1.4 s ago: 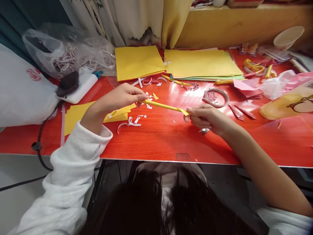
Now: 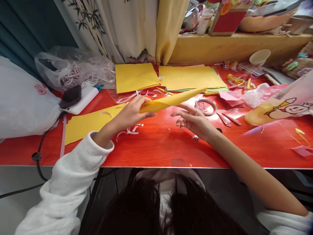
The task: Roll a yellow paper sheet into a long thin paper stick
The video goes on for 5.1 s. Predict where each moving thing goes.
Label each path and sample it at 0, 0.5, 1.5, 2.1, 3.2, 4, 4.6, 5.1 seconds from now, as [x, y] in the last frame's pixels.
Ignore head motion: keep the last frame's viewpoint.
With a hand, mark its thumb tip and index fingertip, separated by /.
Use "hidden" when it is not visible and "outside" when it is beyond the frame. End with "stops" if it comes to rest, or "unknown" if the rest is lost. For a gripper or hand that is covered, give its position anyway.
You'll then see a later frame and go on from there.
yellow paper sheet: [170, 101] [157, 116] [147, 115] [156, 121] [158, 112] [193, 87] [222, 67] [231, 142]
white paper scraps: [133, 129] [133, 129] [133, 129] [133, 129] [133, 129] [146, 113] [153, 105] [154, 99]
left hand: [155, 114]/[152, 104] [153, 99]/[153, 100] [148, 110]/[147, 108] [156, 117]/[156, 96] [158, 104]/[157, 103] unknown
right hand: [181, 114]/[177, 107] [168, 125]/[167, 119] [165, 135]/[160, 122] [170, 132]/[171, 125] [182, 96]/[180, 103] unknown

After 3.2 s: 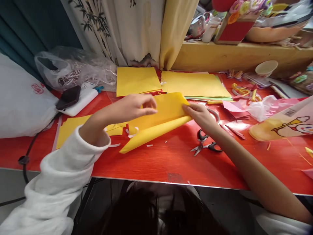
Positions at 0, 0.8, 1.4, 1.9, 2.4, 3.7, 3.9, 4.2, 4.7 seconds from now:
yellow paper sheet: [157, 119] [196, 96] [228, 77] [235, 160] [156, 165] [156, 172] [156, 173] [156, 173] [156, 170]
white paper scraps: [130, 133] [144, 120] [152, 113] [154, 107] [142, 115] stops

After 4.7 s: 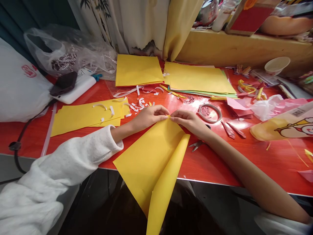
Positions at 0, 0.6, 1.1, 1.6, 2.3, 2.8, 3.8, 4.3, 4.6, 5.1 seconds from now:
yellow paper sheet: [152, 163] [152, 164] [152, 160] [148, 142] [152, 140] [154, 138] [150, 148] stops
left hand: [168, 117]/[169, 115] [167, 118]/[169, 116] [166, 117]/[168, 115] [151, 100]/[153, 99] [155, 98]/[156, 96] [150, 96]/[156, 93] [177, 138]/[188, 141] [178, 141]/[189, 139] [186, 147]/[196, 138] [190, 153]/[195, 153]
right hand: [171, 118]/[170, 121] [171, 118]/[170, 121] [171, 117]/[170, 118] [176, 131]/[172, 133] [186, 137]/[191, 137] [194, 135]/[194, 136] unknown

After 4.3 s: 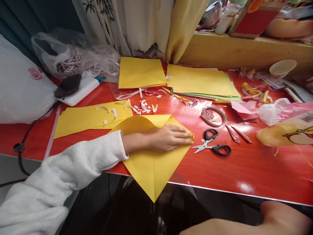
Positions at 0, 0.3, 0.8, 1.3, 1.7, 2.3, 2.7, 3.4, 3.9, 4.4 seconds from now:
yellow paper sheet: [153, 153] [154, 155] [153, 153] [154, 152] [158, 146] [160, 151] [160, 153] stops
black-handled scissors: [211, 144] [211, 144] [211, 144] [215, 148] [226, 146] [231, 145] [228, 145] stops
left hand: [181, 146]/[193, 144] [190, 152]/[201, 142] [194, 158]/[199, 159] [185, 139]/[187, 134] [153, 107]/[151, 105] [159, 109]/[164, 105] [161, 107]/[163, 108] [164, 109]/[162, 111] [164, 107]/[162, 109] [162, 111]/[165, 110]

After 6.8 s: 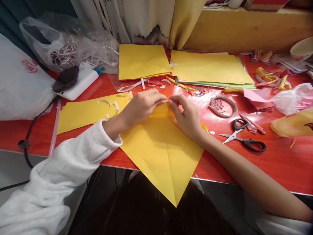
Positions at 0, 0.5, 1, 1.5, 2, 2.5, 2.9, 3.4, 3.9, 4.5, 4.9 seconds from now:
yellow paper sheet: [165, 147] [165, 146] [165, 146] [165, 146] [165, 146] [165, 146] [165, 145] [166, 144] [167, 144] [169, 144] [171, 144]
left hand: [164, 102]/[167, 102] [161, 99]/[160, 100] [161, 100]/[161, 100] [160, 100]/[161, 100] [164, 102]/[166, 98] [163, 101]/[159, 101] [164, 101]/[162, 99] [164, 101]/[166, 100] [162, 101]/[167, 100] [168, 100]/[165, 100] [169, 100]/[165, 105]

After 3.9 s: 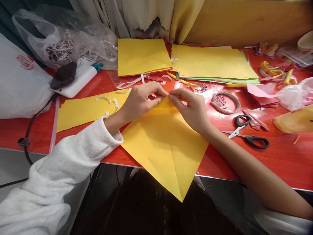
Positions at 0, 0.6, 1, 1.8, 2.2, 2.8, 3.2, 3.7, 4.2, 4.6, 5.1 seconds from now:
yellow paper sheet: [168, 142] [170, 141] [172, 141] [173, 144] [172, 144] [173, 144] [173, 143] [174, 146] [176, 149] stops
left hand: [163, 97]/[167, 96] [169, 96]/[166, 96] [170, 96]/[166, 101] [168, 97]/[165, 101] [166, 100]/[165, 101] [165, 101]/[164, 103] [167, 100]/[164, 103] [165, 102]/[164, 104] [165, 104]/[166, 104] [166, 103]/[164, 103] [166, 104]/[163, 104]
right hand: [172, 98]/[168, 97] [174, 100]/[169, 102] [174, 100]/[168, 101] [171, 101]/[169, 101] [170, 102]/[170, 104] stops

